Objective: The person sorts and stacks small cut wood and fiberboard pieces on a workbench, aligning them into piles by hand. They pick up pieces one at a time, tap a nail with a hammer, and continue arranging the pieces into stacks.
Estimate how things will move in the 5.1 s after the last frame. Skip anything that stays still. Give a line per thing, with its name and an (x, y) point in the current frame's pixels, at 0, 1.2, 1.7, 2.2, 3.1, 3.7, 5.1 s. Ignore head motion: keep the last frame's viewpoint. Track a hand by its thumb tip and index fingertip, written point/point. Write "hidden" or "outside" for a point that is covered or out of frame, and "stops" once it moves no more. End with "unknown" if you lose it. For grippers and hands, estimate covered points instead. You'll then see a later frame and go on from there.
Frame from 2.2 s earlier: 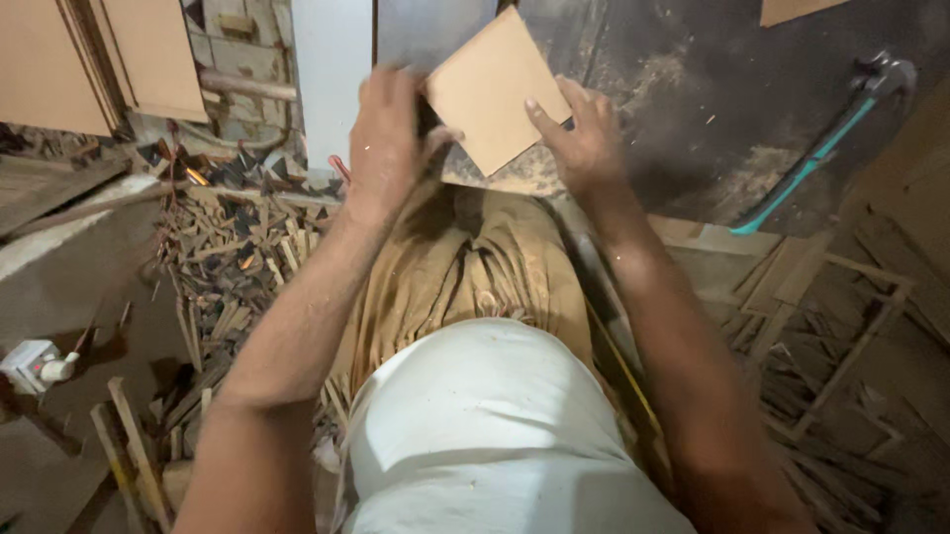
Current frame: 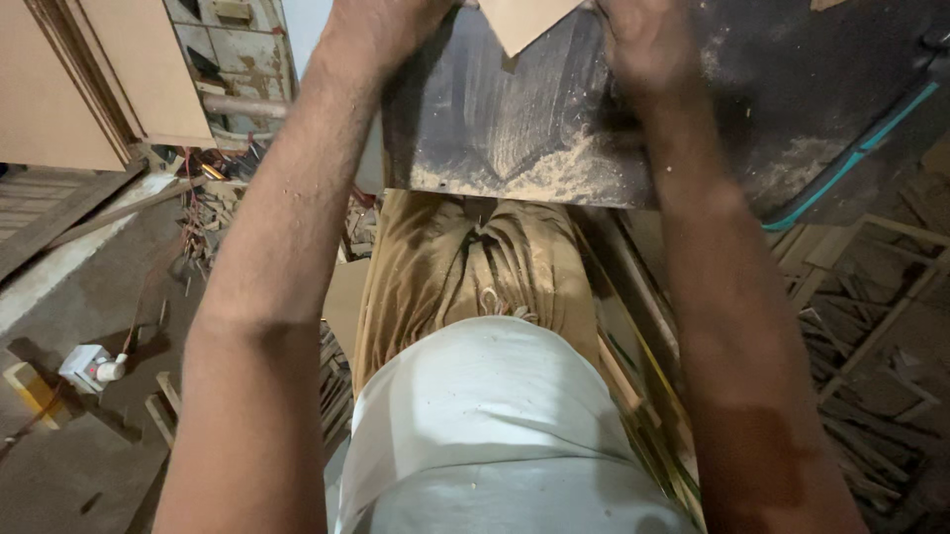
square fiberboard piece: (522, 15) hidden outside outside outside outside hidden
rectangular fiberboard piece: (827, 3) (827, 3) (827, 3) outside (596, 132) (664, 153) (559, 138)

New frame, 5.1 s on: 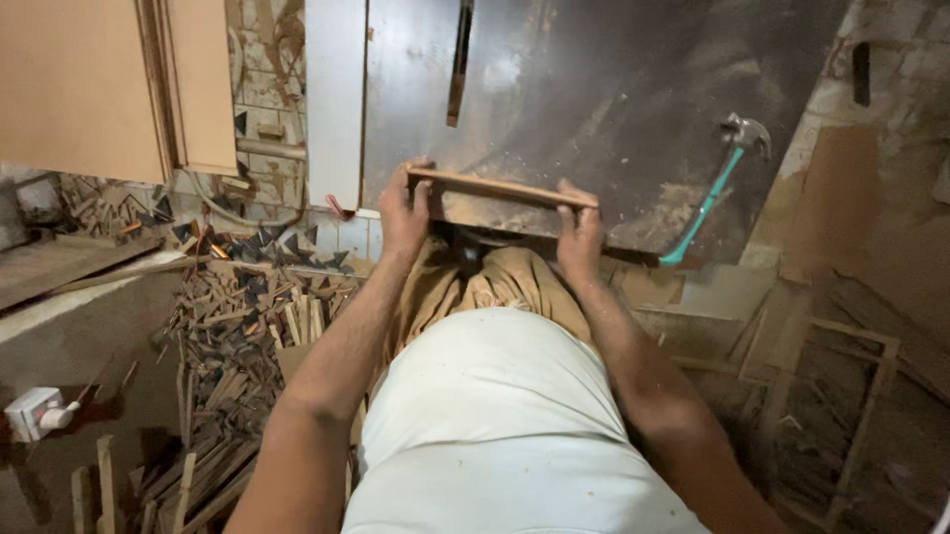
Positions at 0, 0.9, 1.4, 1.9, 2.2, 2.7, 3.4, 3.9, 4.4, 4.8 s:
rectangular fiberboard piece: (500, 194) (468, 133) (473, 63) (460, 121) (452, 155) (459, 169) (450, 157) (453, 145) (462, 198) (474, 153)
small square fiberboard offcut: hidden hidden hidden (564, 76) (610, 149) stops
left hand: (422, 179)/(418, 158) (392, 169)/(404, 84) (399, 96)/(412, 1) unknown
right hand: (558, 199)/(570, 187) (511, 150)/(530, 126) (519, 80)/(543, 53) (567, 91)/(597, 75) (525, 182)/(532, 164) (496, 175)/(495, 156) (487, 180)/(491, 146) (490, 166)/(492, 157) (490, 164)/(484, 153) (475, 188)/(481, 153)

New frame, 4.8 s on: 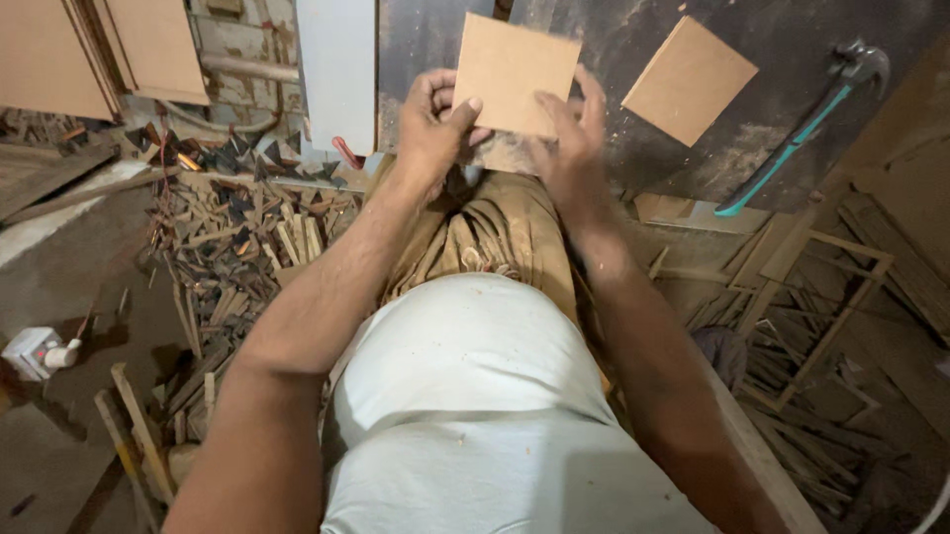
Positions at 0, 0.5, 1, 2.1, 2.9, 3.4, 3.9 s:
rectangular fiberboard piece: (515, 77) (525, 55) (614, 116) (647, 190) (589, 144) (502, 99) (487, 100)
small square fiberboard offcut: (689, 80) (689, 80) (689, 80) (648, 184) (592, 140) (505, 99) (490, 100)
left hand: (474, 100)/(461, 77) (469, 100)/(470, 59) (557, 155)/(563, 123) (618, 190)/(626, 165) (549, 148)/(538, 121) (468, 111)/(451, 84) (445, 111)/(433, 76)
right hand: (522, 135)/(537, 93) (535, 105)/(550, 67) (646, 140)/(680, 108) (666, 208)/(687, 189) (623, 176)/(659, 127) (538, 139)/(539, 107) (520, 144)/(522, 109)

